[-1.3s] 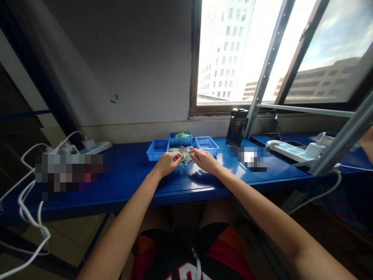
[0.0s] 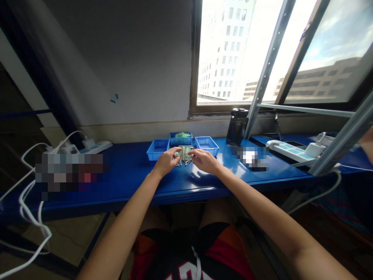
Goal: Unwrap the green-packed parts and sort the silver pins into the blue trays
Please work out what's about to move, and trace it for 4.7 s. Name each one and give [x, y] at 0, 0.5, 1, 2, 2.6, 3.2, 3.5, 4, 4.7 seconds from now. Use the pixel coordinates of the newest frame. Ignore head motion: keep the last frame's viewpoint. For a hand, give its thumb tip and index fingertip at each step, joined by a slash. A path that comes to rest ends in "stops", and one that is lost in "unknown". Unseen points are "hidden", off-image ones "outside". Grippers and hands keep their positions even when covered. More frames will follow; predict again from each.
small translucent green bag: [186, 154] [185, 155] [186, 154] [185, 153] [186, 148] [177, 136] [180, 136] hidden hidden
small translucent green bag: hidden hidden hidden hidden hidden [173, 150] [173, 150] [172, 151] [188, 151]
left hand: [180, 156]/[183, 151] [183, 157]/[183, 152] [184, 158]/[183, 158] [182, 154]/[183, 149] [179, 155]/[180, 153] [177, 157]/[179, 156] [171, 157]/[170, 157] [174, 162]/[174, 162] [184, 166]/[175, 168]
right hand: [194, 158]/[187, 155] [193, 157]/[187, 155] [190, 157]/[189, 150] [191, 157]/[187, 157] [194, 150]/[190, 151] [182, 141]/[179, 139] [176, 153]/[177, 150] [175, 152]/[175, 153] [192, 153]/[191, 153]

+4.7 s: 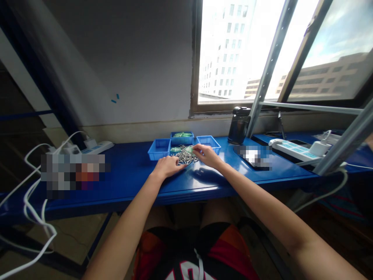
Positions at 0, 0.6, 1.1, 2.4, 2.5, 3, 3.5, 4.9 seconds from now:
small translucent green bag: [191, 150] [188, 155] [189, 154] [188, 161] stops
left hand: [186, 165]/[177, 168] [184, 163]/[179, 167] [179, 165]/[180, 165] [180, 161]/[175, 163] [180, 161]/[175, 163] [180, 162]/[175, 164] [182, 161]/[178, 163] [187, 164]/[184, 163]
right hand: [194, 152]/[193, 152] [191, 157]/[190, 157] [192, 155]/[191, 156] [192, 162]/[192, 163] [192, 163]/[192, 163] [192, 163]/[191, 163] [191, 158]/[191, 160] [192, 165]/[196, 164]

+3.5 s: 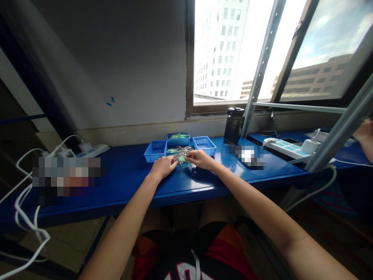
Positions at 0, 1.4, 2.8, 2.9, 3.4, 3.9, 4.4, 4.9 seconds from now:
left hand: [177, 162]/[174, 164] [182, 165]/[180, 164] [182, 162]/[182, 161] [183, 163]/[181, 162] [182, 165]/[180, 164] [182, 165]/[180, 165] [183, 165]/[179, 166] [183, 164]/[182, 162]

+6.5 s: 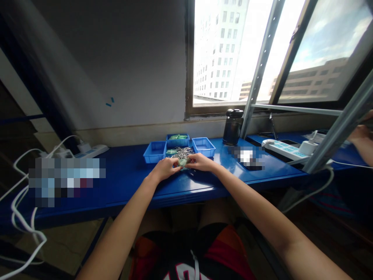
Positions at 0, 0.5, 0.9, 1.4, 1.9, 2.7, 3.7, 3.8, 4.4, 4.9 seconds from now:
left hand: [182, 168]/[178, 169] [182, 164]/[178, 168] [179, 162]/[181, 154] [178, 164]/[181, 159] [177, 164]/[182, 159] [179, 161]/[180, 159] [180, 159]/[178, 165] [180, 159]/[178, 165] [181, 163]/[178, 168] [181, 165]/[178, 169]
right hand: [186, 167]/[190, 166] [187, 164]/[190, 165] [187, 161]/[188, 162] [189, 160]/[185, 152] [189, 160]/[185, 154] [193, 158]/[184, 158] [187, 159]/[190, 164] [187, 158]/[191, 164] [186, 162]/[192, 165] [185, 164]/[191, 165]

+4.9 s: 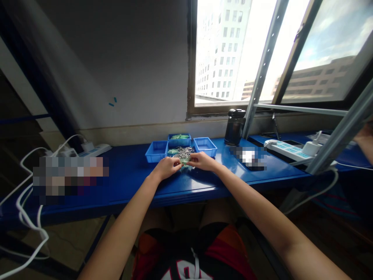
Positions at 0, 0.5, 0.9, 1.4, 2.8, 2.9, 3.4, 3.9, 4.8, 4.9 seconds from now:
left hand: [183, 165]/[180, 168] [184, 164]/[180, 169] [184, 162]/[179, 169] [184, 162]/[178, 169] [185, 165]/[179, 171] [186, 165]/[179, 171] [184, 166]/[179, 169] [186, 165]/[187, 165] [181, 163]/[185, 160] [179, 163]/[186, 159]
right hand: [187, 164]/[192, 165] [186, 164]/[193, 166] [187, 162]/[194, 166] [187, 162]/[194, 168] [186, 164]/[193, 168] [186, 164]/[193, 168] [186, 165]/[193, 168] [187, 163]/[188, 164] [190, 158]/[189, 153] [190, 158]/[189, 153]

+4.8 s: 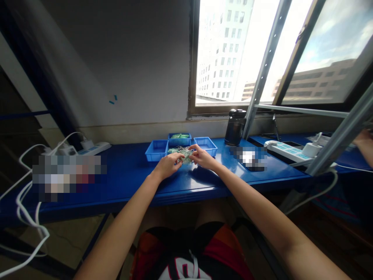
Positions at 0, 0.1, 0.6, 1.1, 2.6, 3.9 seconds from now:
right hand: [190, 157]/[189, 152] [190, 157]/[189, 152] [192, 158]/[188, 157] [188, 158]/[191, 160] [192, 156]/[187, 154] [189, 157]/[189, 156]

